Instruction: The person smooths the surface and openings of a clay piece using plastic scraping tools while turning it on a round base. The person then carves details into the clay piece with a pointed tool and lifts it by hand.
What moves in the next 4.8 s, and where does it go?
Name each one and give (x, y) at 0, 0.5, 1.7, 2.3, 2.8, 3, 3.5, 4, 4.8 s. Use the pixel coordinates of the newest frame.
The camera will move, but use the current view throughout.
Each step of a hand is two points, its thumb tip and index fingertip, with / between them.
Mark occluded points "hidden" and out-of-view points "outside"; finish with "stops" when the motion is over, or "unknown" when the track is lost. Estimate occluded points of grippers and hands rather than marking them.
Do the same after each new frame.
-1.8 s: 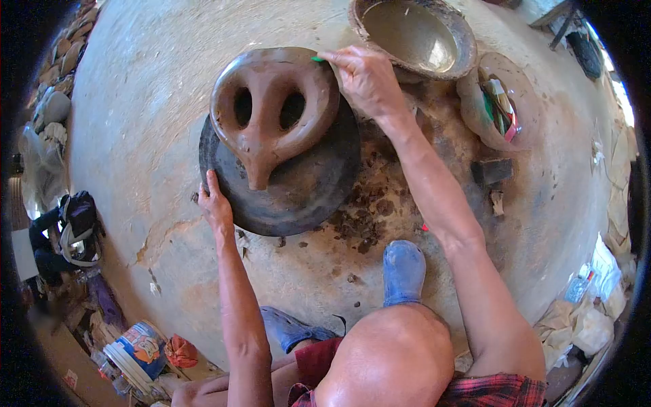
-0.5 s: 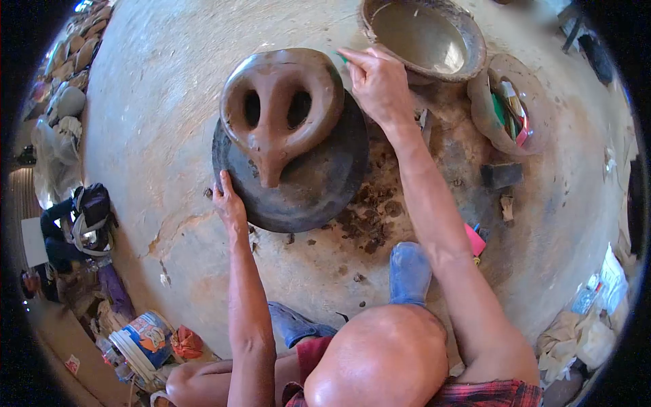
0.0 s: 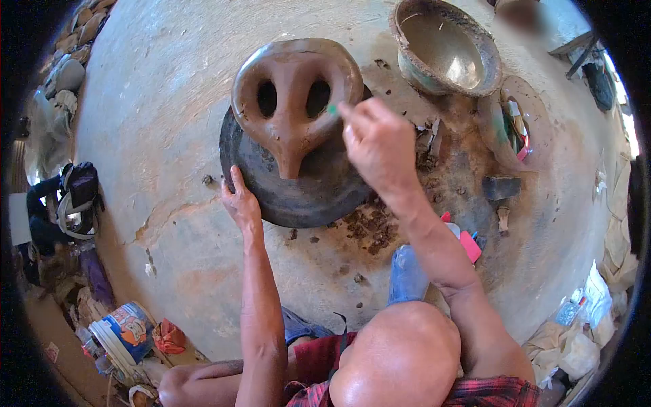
brown clay vessel with two holes: (295, 100) (282, 103) (267, 111) (265, 115) stops
round black turntable base: (301, 153) (304, 152) (296, 154) (289, 161) (292, 160) (294, 157) (288, 160) (290, 159) (262, 175)
green plastic scraper: (333, 109) (326, 113) (289, 109) (292, 165) (298, 118) (298, 175) (310, 106) (309, 125) (202, 112)
left hand: (235, 163)/(234, 173) (244, 184)/(242, 198) (262, 196)/(257, 207) (265, 198)/(260, 208) (266, 198)/(261, 210) (268, 198)/(264, 209) (320, 175)/(243, 171) (322, 174)/(241, 175) (314, 176)/(232, 176)
right hand: (349, 125)/(339, 107) (323, 135)/(316, 112) (310, 114)/(293, 104) (309, 171)/(290, 169) (317, 125)/(300, 117) (318, 169)/(299, 171) (324, 118)/(312, 104) (326, 139)/(309, 133) (205, 108)/(191, 107)

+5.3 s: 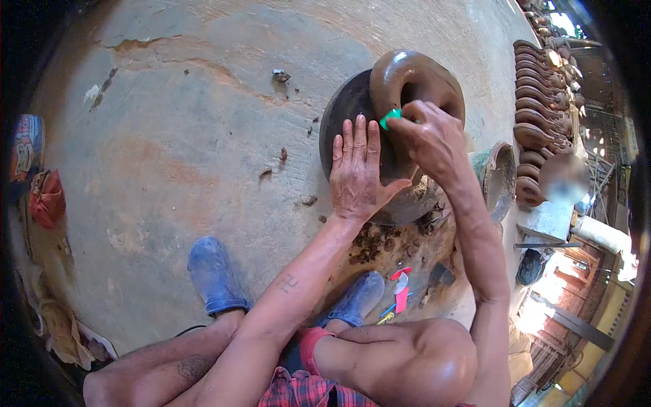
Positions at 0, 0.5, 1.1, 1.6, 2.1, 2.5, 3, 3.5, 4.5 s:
brown clay vessel with two holes: (417, 97) (417, 97) (417, 97) (417, 97) (417, 97) (417, 97) (403, 108) (345, 119) (354, 147)
round black turntable base: (384, 148) (383, 147) (385, 151) (385, 149) (390, 161) (390, 161) (425, 167) (397, 150) (411, 153)
green plastic scraper: (390, 118) (397, 73) (397, 75) (402, 176) (385, 90) (401, 161) (441, 217) (437, 177) (449, 150)
left hand: (410, 185)/(369, 120) (408, 184)/(369, 117) (408, 185)/(372, 112) (399, 181)/(373, 116) (416, 226)/(371, 147) (410, 213)/(357, 130) (421, 256)/(374, 177) (303, 97)/(277, 73) (359, 170)/(342, 142)
right hand: (410, 126)/(393, 117) (401, 87)/(387, 73) (409, 86)/(396, 72) (403, 193)/(404, 185) (381, 108)/(378, 91) (401, 181)/(402, 172) (453, 214)/(446, 211) (439, 181)/(444, 178) (453, 159)/(453, 146)

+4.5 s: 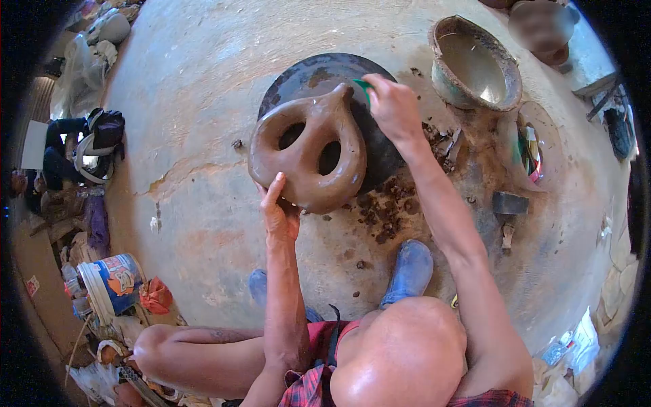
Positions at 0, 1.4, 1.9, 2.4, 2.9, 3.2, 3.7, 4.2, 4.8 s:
brown clay vessel with two holes: (308, 150) (331, 151) (335, 152) (335, 151) (343, 152) (351, 147) (345, 148) (336, 141) (340, 141)
round black turntable base: (332, 122) (329, 124) (329, 124) (334, 123) (331, 126) (328, 128) (319, 130) (316, 131) (321, 129)
green plastic scraper: (363, 86) (384, 155) (383, 132) (402, 140) (393, 156) (381, 165) (272, 176) (284, 200) (265, 194)
left hand: (278, 174)/(275, 160) (321, 188)/(297, 182) (327, 189)/(321, 180) (273, 195)/(287, 182) (305, 193)/(293, 189) (320, 198)/(305, 192) (284, 174)/(271, 166) (263, 138)/(261, 126) (261, 122)/(265, 112)
right hand: (375, 89)/(365, 79) (394, 175)/(378, 161) (391, 150)/(372, 138) (411, 148)/(407, 131) (401, 171)/(403, 158) (386, 178)/(389, 164) (289, 169)/(275, 162) (303, 196)/(282, 200) (283, 191)/(264, 194)

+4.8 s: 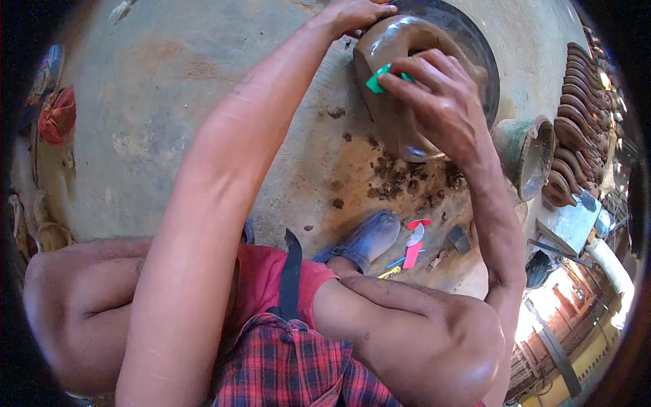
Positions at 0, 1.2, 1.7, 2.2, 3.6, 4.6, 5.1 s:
brown clay vessel with two holes: (409, 86) (409, 88) (408, 89) (440, 112) (457, 108) stops
round black turntable base: (429, 71) (439, 85) (432, 78) (441, 84) (458, 95) stops
green plastic scraper: (380, 79) (389, 45) (462, 184) (493, 173) (487, 174) (453, 198) (488, 178)
left hand: (397, 7)/(399, 3) (399, 6)/(401, 4) (381, 16)/(375, 1) (392, 106)/(369, 82) (437, 143)/(378, 77) stops
right hand: (406, 101)/(384, 79) (421, 71)/(409, 42) (461, 196)/(465, 186) (491, 188)/(498, 178) (478, 183)/(489, 179) (448, 206)/(455, 201) (480, 185)/(490, 182)

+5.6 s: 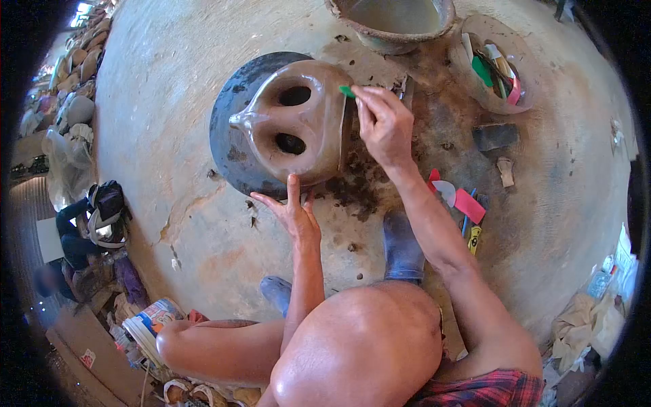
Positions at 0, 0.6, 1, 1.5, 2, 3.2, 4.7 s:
brown clay vessel with two holes: (296, 120) (297, 115) (298, 112) (299, 113) (297, 112) (305, 135) (303, 138)
green plastic scraper: (347, 92) (321, 55) (348, 123) (379, 143) (354, 151) (463, 172) (462, 162)
red plastic scraper: (433, 180) (433, 180) (433, 180) (433, 180) (433, 180) (433, 180) (332, 101)
left hand: (291, 176)/(252, 192) (278, 184)/(269, 187) (288, 182)/(282, 184) (289, 181)/(277, 183) (290, 181)/(279, 181) (252, 184)/(252, 182) (269, 190)/(263, 182)
right hand: (362, 103)/(358, 91) (344, 58)/(326, 49) (361, 137)/(342, 129) (390, 155)/(384, 143) (356, 146)/(358, 142) (463, 167)/(462, 160) (314, 106)/(310, 84)

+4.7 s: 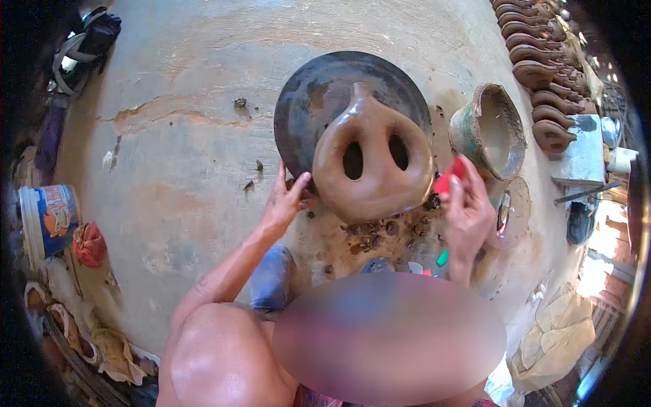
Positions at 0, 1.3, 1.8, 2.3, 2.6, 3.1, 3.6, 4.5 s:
brown clay vessel with two holes: (373, 161) (380, 154) (378, 152) (368, 156) (359, 157) (331, 154) (324, 128) (320, 112)
round black turntable base: (351, 124) (346, 125) (344, 125) (342, 125) (339, 125) (336, 121) (350, 127) (350, 128)
red plastic scraper: (450, 176) (366, 146) (340, 168) (340, 135) (324, 159) (303, 152) (319, 108) (332, 93)
left hand: (308, 175)/(293, 158) (327, 192)/(298, 174) (319, 185)/(294, 165) (309, 178)/(285, 160) (297, 163)/(279, 145) (282, 107)/(281, 99) (325, 54)/(326, 53) (305, 176)/(292, 160)
right hand: (454, 177)/(461, 160) (366, 145)/(365, 139) (355, 166)/(341, 155) (346, 143)/(342, 134) (336, 162)/(322, 150) (327, 148)/(300, 141) (341, 100)/(314, 97) (353, 85)/(331, 84)

